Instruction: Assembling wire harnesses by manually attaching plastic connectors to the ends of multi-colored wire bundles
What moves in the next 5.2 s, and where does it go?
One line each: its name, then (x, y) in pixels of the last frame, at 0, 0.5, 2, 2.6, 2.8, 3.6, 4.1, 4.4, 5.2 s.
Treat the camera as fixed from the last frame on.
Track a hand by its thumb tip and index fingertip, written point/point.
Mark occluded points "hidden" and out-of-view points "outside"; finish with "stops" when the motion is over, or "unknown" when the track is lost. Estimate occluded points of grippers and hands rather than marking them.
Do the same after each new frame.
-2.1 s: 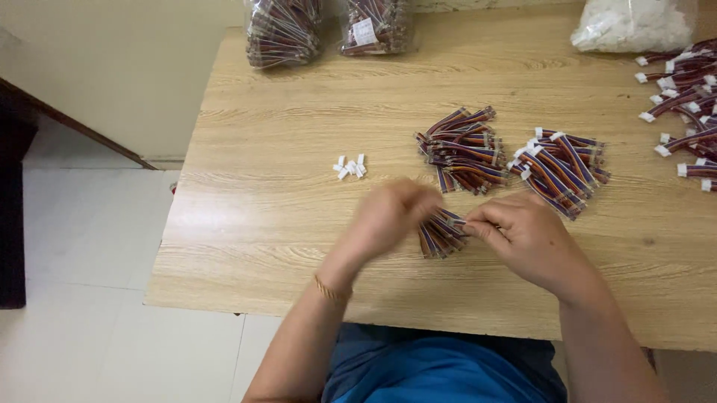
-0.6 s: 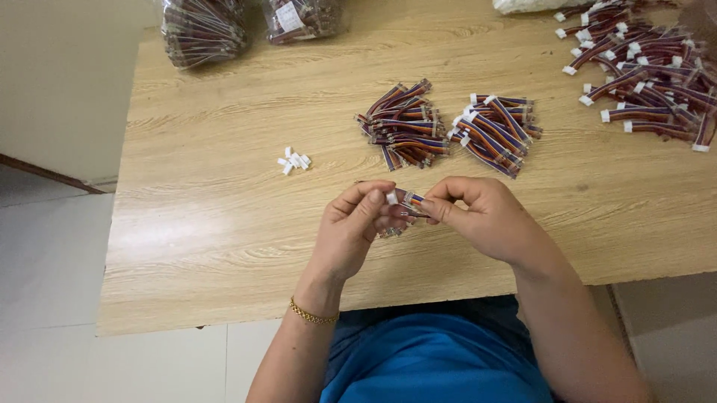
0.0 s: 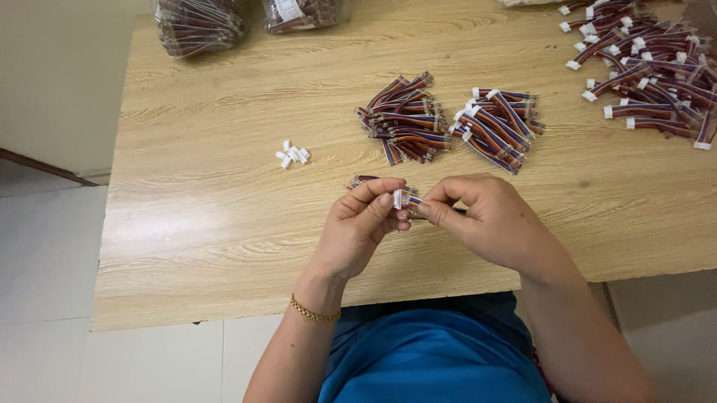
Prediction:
left hand: (389, 196)/(400, 183) (390, 196)/(403, 183) (397, 202)/(404, 188) (401, 205)/(406, 191) (402, 206)/(407, 190) (400, 205)/(405, 190) (399, 202)/(404, 187) (400, 203)/(405, 187) (405, 207)/(408, 191)

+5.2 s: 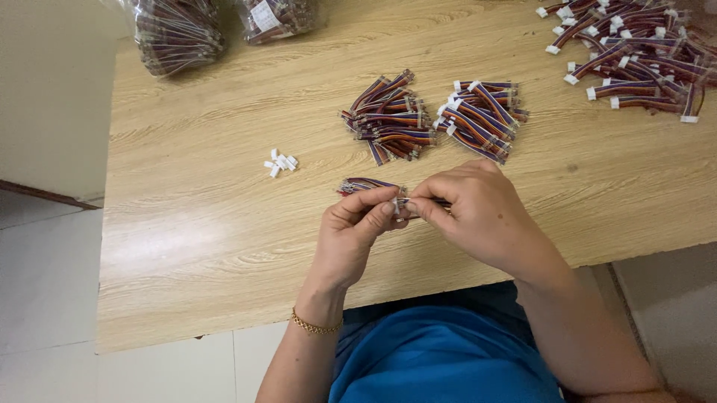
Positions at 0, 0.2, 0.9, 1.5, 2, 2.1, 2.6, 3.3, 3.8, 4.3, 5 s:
right hand: (414, 200)/(417, 208) (413, 201)/(417, 205) (414, 207)/(421, 213) (412, 204)/(421, 213) (414, 206)/(420, 213) (412, 205)/(421, 214) (410, 204)/(420, 212) (402, 208)/(419, 215) (402, 207)/(415, 213) (405, 199)/(414, 207) (408, 204)/(412, 207)

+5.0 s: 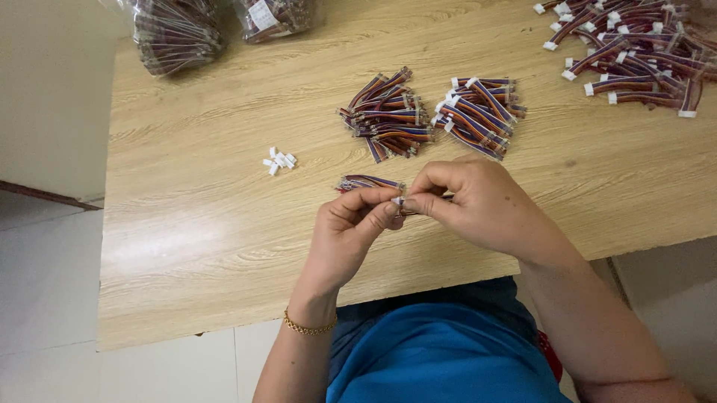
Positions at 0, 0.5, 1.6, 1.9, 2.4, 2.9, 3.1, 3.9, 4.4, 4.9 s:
multi-colored ribbon wire: (432, 199) (430, 200) (416, 186) (413, 189) (409, 186) (414, 188) (414, 190) (407, 196) stops
white plastic connector: (397, 201) (395, 202) (380, 183) (378, 187) (376, 181) (383, 182) (384, 185) (377, 196) stops
left hand: (396, 207)/(399, 194) (395, 206)/(398, 193) (363, 189)/(375, 180) (376, 201)/(381, 196) (376, 197)/(380, 196) (379, 198)/(386, 194) (361, 189)/(368, 179) (371, 194)/(379, 183) stops
right hand: (404, 200)/(408, 202) (404, 201)/(413, 212) (418, 190)/(424, 197) (413, 192)/(419, 200) (397, 191)/(395, 192) (400, 193)/(404, 199) (400, 195)/(404, 200) (398, 217)/(403, 221) (400, 203)/(410, 210) (402, 199)/(411, 211)

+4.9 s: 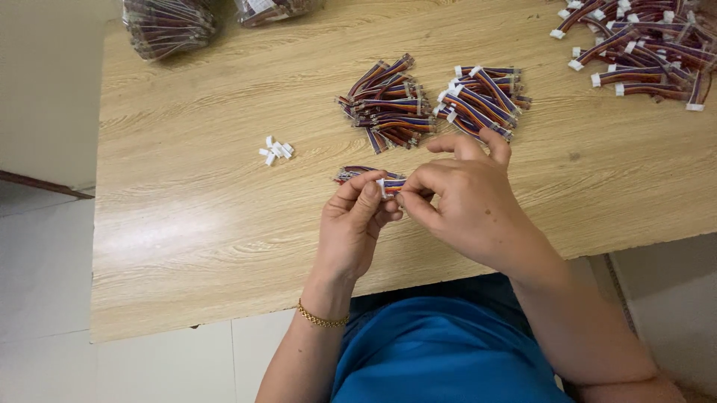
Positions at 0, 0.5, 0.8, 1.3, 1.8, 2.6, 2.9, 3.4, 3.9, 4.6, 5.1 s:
left hand: (375, 187)/(383, 176) (377, 189)/(383, 176) (377, 189)/(384, 178) (377, 190)/(383, 177) (379, 190)/(386, 178) (379, 190)/(386, 177) (379, 190)/(386, 178) (383, 190)/(386, 178) (380, 190)/(383, 181) (400, 188)/(398, 180) (389, 190)/(394, 178)
right hand: (403, 192)/(412, 204) (403, 193)/(413, 203) (404, 194)/(415, 208) (404, 194)/(413, 207) (402, 192)/(413, 206) (406, 196)/(415, 205) (406, 197)/(413, 208) (408, 192)/(419, 204) (401, 198)/(405, 200) (394, 167)/(397, 157) (416, 196)/(417, 199)

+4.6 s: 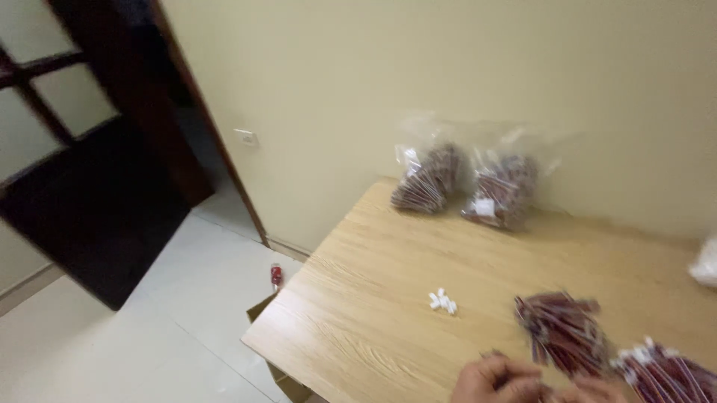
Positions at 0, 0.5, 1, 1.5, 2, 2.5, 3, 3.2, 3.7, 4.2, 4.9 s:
multi-colored ribbon wire: (616, 371) (655, 389) (649, 383) (635, 366) (684, 390) outside stops
white plastic connector: (525, 377) (530, 377) (531, 376) (525, 372) (622, 385) outside outside outside outside outside hidden
multi-colored ribbon wire: hidden hidden hidden hidden hidden hidden hidden (516, 375) (523, 379) (524, 378) (556, 356)
left hand: (539, 382)/(538, 375) (530, 376)/(538, 369) (527, 375)/(533, 365) (520, 371)/(526, 361) (478, 358)/(483, 345) (460, 367)/(463, 355) (471, 378)/(477, 369) (481, 382)/(486, 374) (496, 400)/(500, 388) outside/(509, 393) (500, 377)/(500, 353)
right hand: (530, 364)/(537, 357) (559, 397)/(557, 402) (557, 390)/(564, 398) (549, 387)/(552, 393) (664, 389)/(663, 380) (525, 397)/(543, 392) (531, 392)/(546, 391) (532, 393)/(546, 387) (534, 401)/(548, 394) (540, 400)/outside (582, 369)/(581, 362)

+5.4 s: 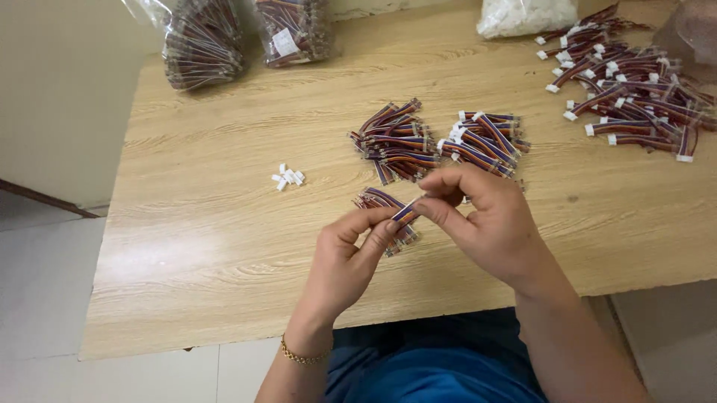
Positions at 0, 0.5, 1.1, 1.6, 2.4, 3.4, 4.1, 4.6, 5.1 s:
multi-colored ribbon wire: (403, 214) (408, 221) (407, 221) (409, 212) (380, 225) (394, 203) (409, 208) (415, 214) (411, 219)
white plastic connector: (282, 168) (282, 168) (282, 168) (282, 168) (282, 168) hidden (361, 198) (376, 213) (376, 214)
left hand: (400, 225)/(408, 213) (407, 232)/(414, 227) (400, 229)/(407, 234) (389, 227)/(395, 230) (370, 224)/(367, 228) (278, 170)/(274, 178) (360, 204)/(361, 185) (367, 214)/(374, 193) (367, 214)/(376, 196)
right hand: (419, 203)/(424, 183) (412, 195)/(413, 184) (412, 197)/(413, 189) (433, 183)/(435, 175) (387, 229)/(389, 225) (385, 207)/(390, 209) (395, 208)/(396, 218) (397, 209)/(400, 220) (391, 217)/(396, 227)

